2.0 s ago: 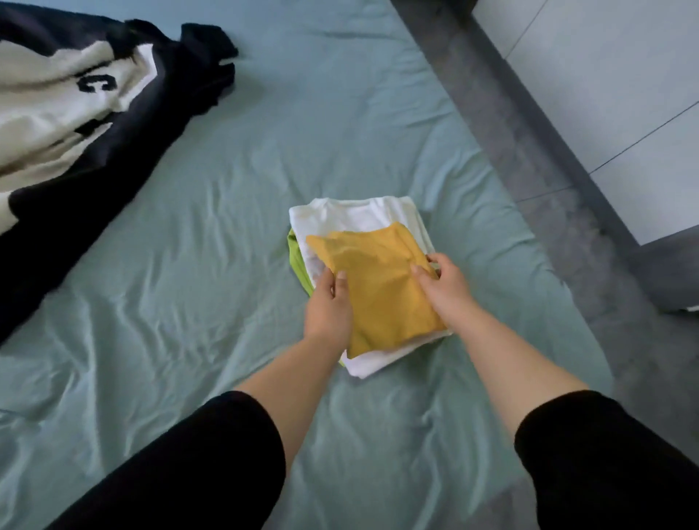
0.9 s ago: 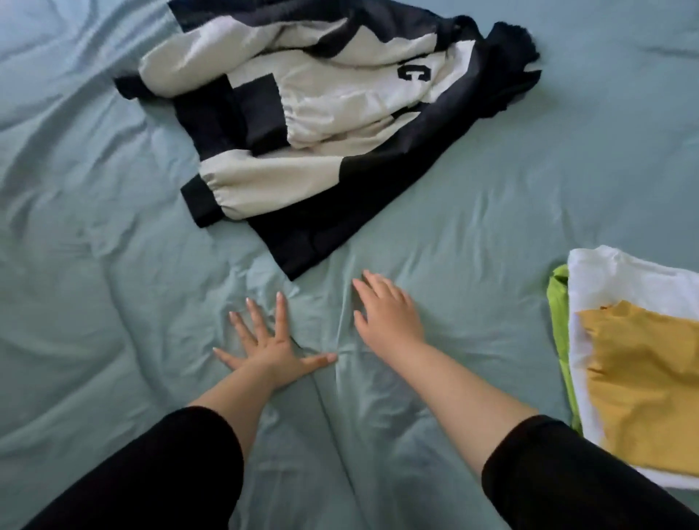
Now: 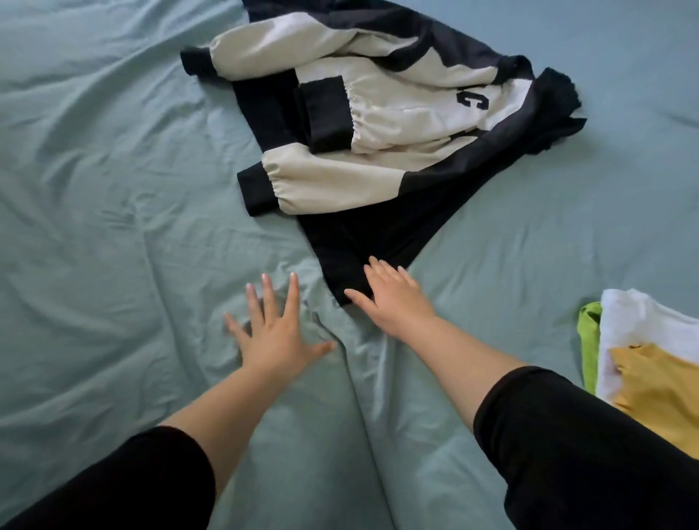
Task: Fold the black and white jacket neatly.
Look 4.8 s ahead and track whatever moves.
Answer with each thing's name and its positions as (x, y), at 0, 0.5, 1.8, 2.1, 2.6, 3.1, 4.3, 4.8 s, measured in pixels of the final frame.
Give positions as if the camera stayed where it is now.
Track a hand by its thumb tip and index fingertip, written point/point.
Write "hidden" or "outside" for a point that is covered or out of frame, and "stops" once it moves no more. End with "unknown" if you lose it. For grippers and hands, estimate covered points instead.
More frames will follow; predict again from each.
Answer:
black and white jacket: (388, 111) (388, 111) (374, 288) (369, 342) (363, 403) (355, 501) (363, 357) (358, 351)
black long-sleeved top: (399, 224) (397, 115) stops
left hand: (344, 342)/(292, 272) (337, 258)/(264, 220) (343, 367)/(309, 309) (304, 449)/(315, 464) (379, 435)/(356, 335) (334, 513)/(304, 444) (202, 193)/(225, 181) (309, 428)/(304, 354)
right hand: (350, 289)/(367, 264) (358, 182)/(379, 124) (360, 484)/(342, 478) (419, 470)/(458, 435) (421, 500)/(412, 487) outside/(448, 523) (518, 232)/(510, 232) (330, 426)/(353, 374)

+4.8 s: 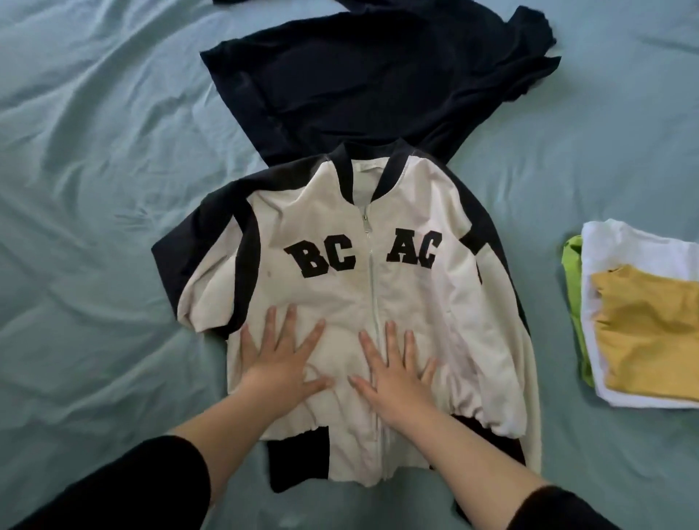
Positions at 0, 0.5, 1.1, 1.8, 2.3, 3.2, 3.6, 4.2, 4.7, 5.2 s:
black and white jacket: (369, 311) (369, 311) (360, 311) (373, 308) (339, 297) (280, 272) (263, 274) (281, 267) (266, 276) (245, 281)
left hand: (334, 377)/(320, 318) (211, 305)/(168, 267) (170, 263)/(182, 266) (156, 287)/(157, 268) outside outside outside outside outside outside
right hand: (352, 373)/(365, 329) (308, 350)/(316, 300) (202, 297)/(206, 272) (240, 312)/(264, 279) (142, 375)/(146, 324) (104, 343)/(103, 308) (94, 328)/(89, 293) (100, 313)/(105, 274) (92, 322)/(99, 278) (54, 324)/(59, 284)

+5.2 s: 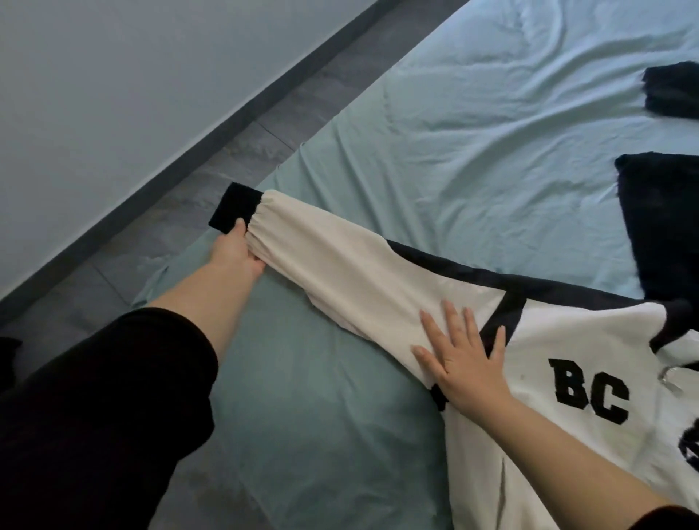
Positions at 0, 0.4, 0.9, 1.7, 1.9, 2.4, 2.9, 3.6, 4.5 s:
black and white jacket: (595, 421) (591, 456) (591, 456) (591, 456) (577, 450) (611, 480) (610, 475) (688, 493) (676, 475)
left hand: (246, 222)/(255, 222) (382, 331)/(374, 281) (530, 473)/(536, 417) outside outside outside outside outside outside
right hand: (417, 347)/(425, 308) (414, 354)/(419, 315) (576, 526)/(588, 472) outside outside outside outside outside outside

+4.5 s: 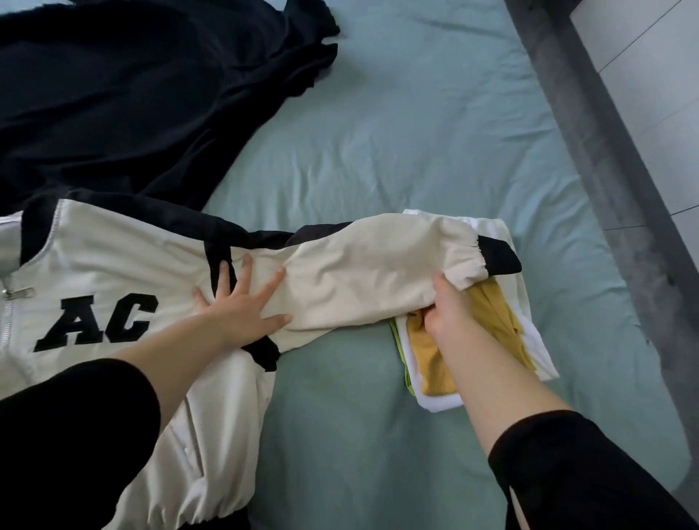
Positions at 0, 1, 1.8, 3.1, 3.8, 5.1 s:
black and white jacket: (109, 344) (52, 428) (42, 419) (40, 421) (40, 421) outside
left hand: (291, 313)/(282, 265) outside outside (43, 357)/(11, 311) outside outside
right hand: (430, 269)/(430, 268) (159, 362)/(161, 367) (130, 362)/(137, 360) (139, 340)/(162, 290) (52, 418)/(82, 359) outside

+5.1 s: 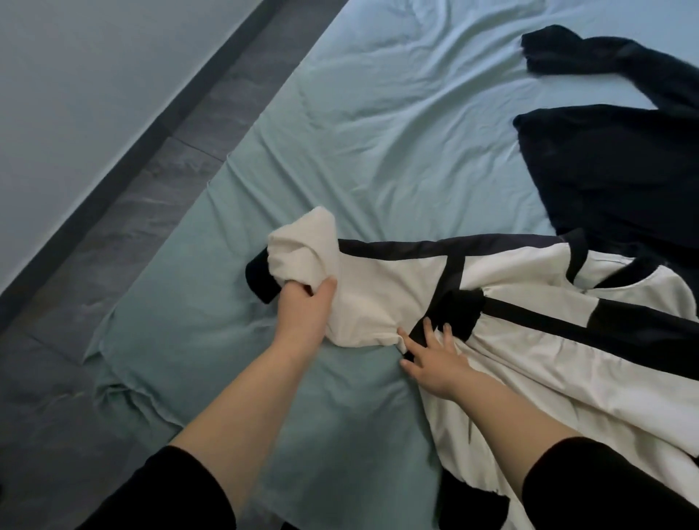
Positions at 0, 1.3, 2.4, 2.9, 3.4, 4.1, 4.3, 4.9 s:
black and white jacket: (552, 366) (595, 409) (645, 424) (645, 424) (645, 424) (636, 420) (677, 448) outside
left hand: (331, 276)/(327, 277) (595, 389)/(588, 346) (588, 424)/(583, 360) (568, 510)/(554, 444) (566, 471)/(559, 410) (484, 506)/(512, 471) (521, 529)/(519, 524) (565, 460)/(556, 453)
right hand: (399, 357)/(398, 327) (688, 401)/(688, 392) (620, 431)/(632, 384) outside/(607, 480) (619, 506)/(624, 453) outside outside outside

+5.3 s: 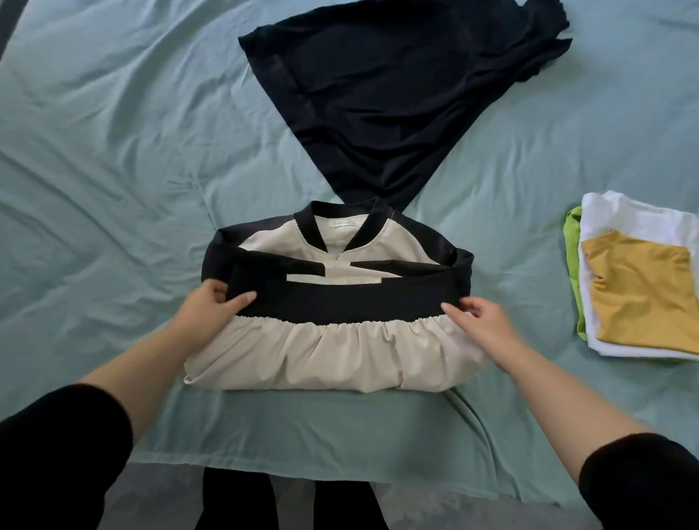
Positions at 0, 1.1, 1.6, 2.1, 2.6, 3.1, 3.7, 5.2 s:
black and white jacket: (336, 304) (335, 282) (335, 282) (332, 281) (332, 271) (279, 270) (264, 273) (269, 283)
left hand: (254, 293)/(232, 296) (300, 272)/(299, 241) (290, 301)/(292, 269) (376, 296)/(361, 258) (352, 240)/(358, 233) (220, 227)/(248, 244) (235, 256)/(204, 212) (227, 285)/(210, 302)
right hand: (442, 306)/(452, 306) (364, 276)/(371, 249) (378, 314)/(386, 278) (443, 308)/(458, 313) (391, 292)/(403, 285) (236, 296)/(259, 245) (259, 294)/(281, 258) (294, 311)/(306, 309)

